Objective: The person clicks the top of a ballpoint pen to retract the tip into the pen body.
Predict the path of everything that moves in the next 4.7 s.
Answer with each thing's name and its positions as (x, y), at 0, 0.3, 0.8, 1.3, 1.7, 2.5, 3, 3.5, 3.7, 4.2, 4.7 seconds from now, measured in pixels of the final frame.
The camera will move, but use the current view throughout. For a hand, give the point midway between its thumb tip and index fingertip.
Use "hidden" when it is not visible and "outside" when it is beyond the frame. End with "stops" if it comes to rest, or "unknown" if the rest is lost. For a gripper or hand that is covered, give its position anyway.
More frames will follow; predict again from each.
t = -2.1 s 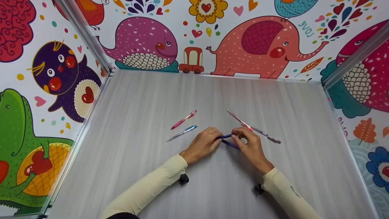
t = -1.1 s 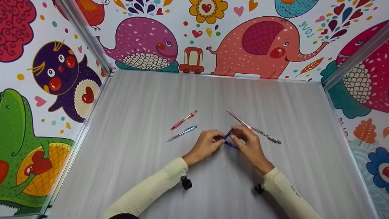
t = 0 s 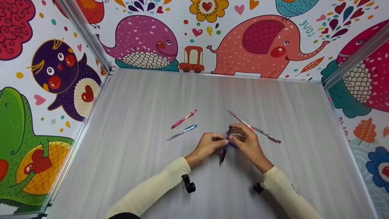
purple and black pen: (226, 145) (226, 145) (227, 146) (226, 147) (226, 145) (220, 142) (213, 138) (208, 135) (206, 135) (205, 135) (203, 136)
left hand: (228, 144) (228, 145) (229, 145) (229, 145) (229, 143) (222, 142) (216, 139) (209, 139) (207, 139) stops
right hand: (228, 134) (228, 135) (228, 135) (228, 135) (228, 133) (229, 134) (233, 133) (239, 130) (240, 130) (241, 130) (245, 130)

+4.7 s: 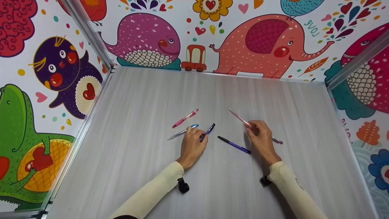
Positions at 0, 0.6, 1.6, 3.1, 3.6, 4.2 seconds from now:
light pink pen: (241, 120) (241, 120) (241, 121) (235, 130) (232, 133) (229, 136)
left hand: (207, 138) (207, 138) (207, 137) (219, 137) (222, 138) (224, 139)
right hand: (247, 130) (248, 129) (247, 131) (242, 136) (238, 139) (235, 140)

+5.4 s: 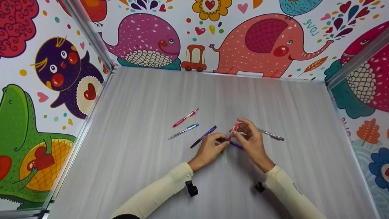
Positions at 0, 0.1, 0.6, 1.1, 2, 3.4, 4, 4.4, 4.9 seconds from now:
light pink pen: (231, 136) (231, 135) (232, 135) (231, 136) (231, 139) (213, 126) (195, 113) (182, 107) (177, 106)
left hand: (230, 144) (230, 144) (231, 147) (231, 148) (231, 149) (212, 137) (194, 123) (182, 116) (177, 116)

